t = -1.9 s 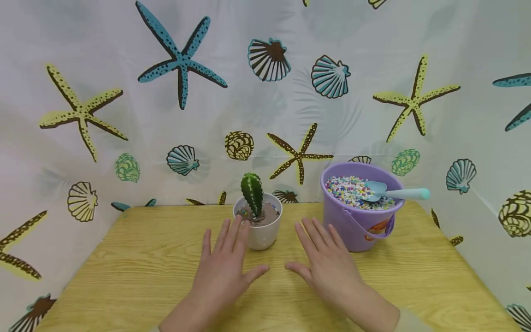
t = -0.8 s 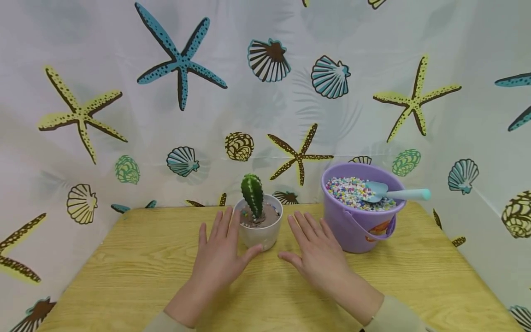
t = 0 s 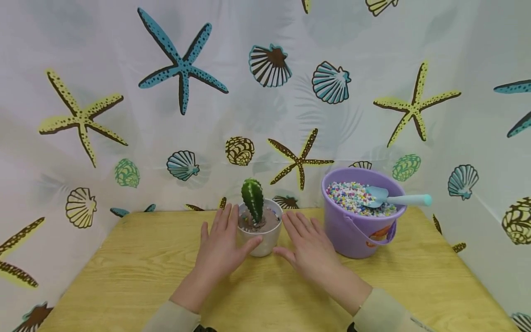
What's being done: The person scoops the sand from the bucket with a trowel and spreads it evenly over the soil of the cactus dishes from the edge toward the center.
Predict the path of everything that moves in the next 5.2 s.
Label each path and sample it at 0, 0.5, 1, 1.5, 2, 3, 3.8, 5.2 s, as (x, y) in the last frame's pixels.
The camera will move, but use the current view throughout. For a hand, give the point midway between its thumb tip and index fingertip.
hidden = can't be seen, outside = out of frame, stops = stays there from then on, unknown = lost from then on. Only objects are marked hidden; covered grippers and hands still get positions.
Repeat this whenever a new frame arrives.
cactus in white pot: (258, 224) (258, 224) (258, 224) (258, 224) (259, 226) (262, 236) (264, 242) (266, 246)

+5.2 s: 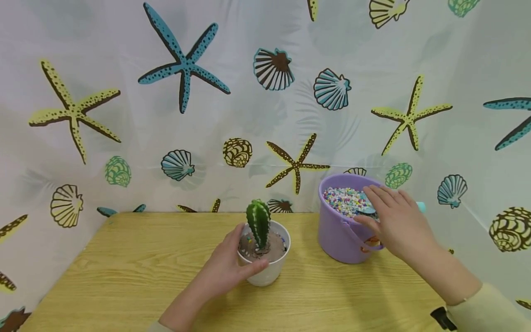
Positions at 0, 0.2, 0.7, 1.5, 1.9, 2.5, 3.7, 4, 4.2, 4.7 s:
light blue trowel: (387, 207) (387, 207) (388, 206) (389, 206) (390, 205) (393, 205) (375, 204) stops
right hand: (337, 200) (344, 198) (358, 196) (371, 208) (371, 207) (377, 202) (358, 205) stops

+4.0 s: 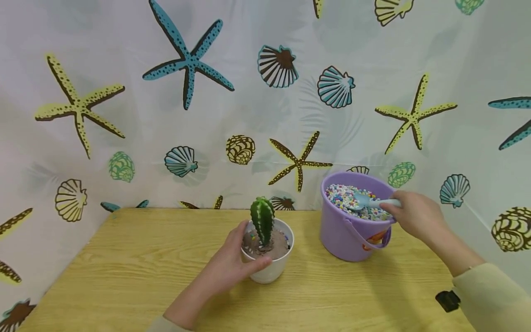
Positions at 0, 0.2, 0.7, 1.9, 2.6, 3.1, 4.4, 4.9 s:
light blue trowel: (377, 203) (377, 204) (378, 204) (383, 203) (382, 201) (382, 200) (360, 208) (349, 215)
right hand: (359, 204) (359, 204) (360, 203) (369, 202) (368, 202) (370, 199) (353, 208) (345, 215)

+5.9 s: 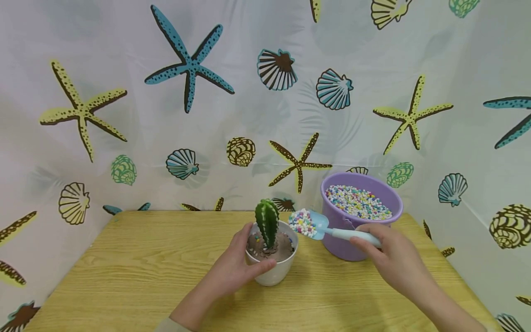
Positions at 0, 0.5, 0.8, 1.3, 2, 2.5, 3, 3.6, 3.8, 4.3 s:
light blue trowel: (333, 231) (327, 235) (324, 238) (321, 239) (319, 239) (318, 238) stops
right hand: (329, 231) (324, 234) (321, 236) (318, 238) (316, 237) stops

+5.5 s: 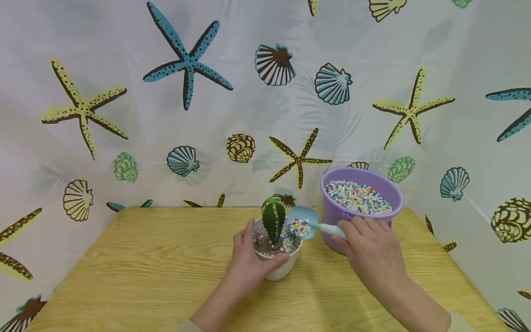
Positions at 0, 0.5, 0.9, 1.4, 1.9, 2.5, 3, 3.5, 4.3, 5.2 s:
cactus in white pot: (276, 243) (276, 243) (278, 244) (280, 244) stops
light blue trowel: (319, 227) (320, 226) (319, 226) (320, 225) (321, 224) (321, 225) (323, 225) (322, 225) (327, 221) (373, 196)
right hand: (316, 225) (316, 225) (316, 226) (317, 224) (318, 224) (317, 225) (320, 225) (320, 224) (325, 223) (366, 200)

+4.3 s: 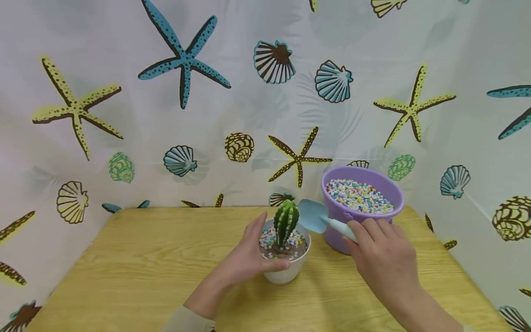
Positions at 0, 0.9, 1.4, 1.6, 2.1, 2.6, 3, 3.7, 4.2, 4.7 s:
light blue trowel: (329, 221) (375, 195) (384, 193) (385, 196) (388, 203) (382, 205) (372, 203) (363, 199) (364, 198) (371, 196)
right hand: (326, 223) (367, 200) (372, 194) (372, 195) (375, 198) (368, 198) (357, 197) (346, 197) (349, 195) (359, 196)

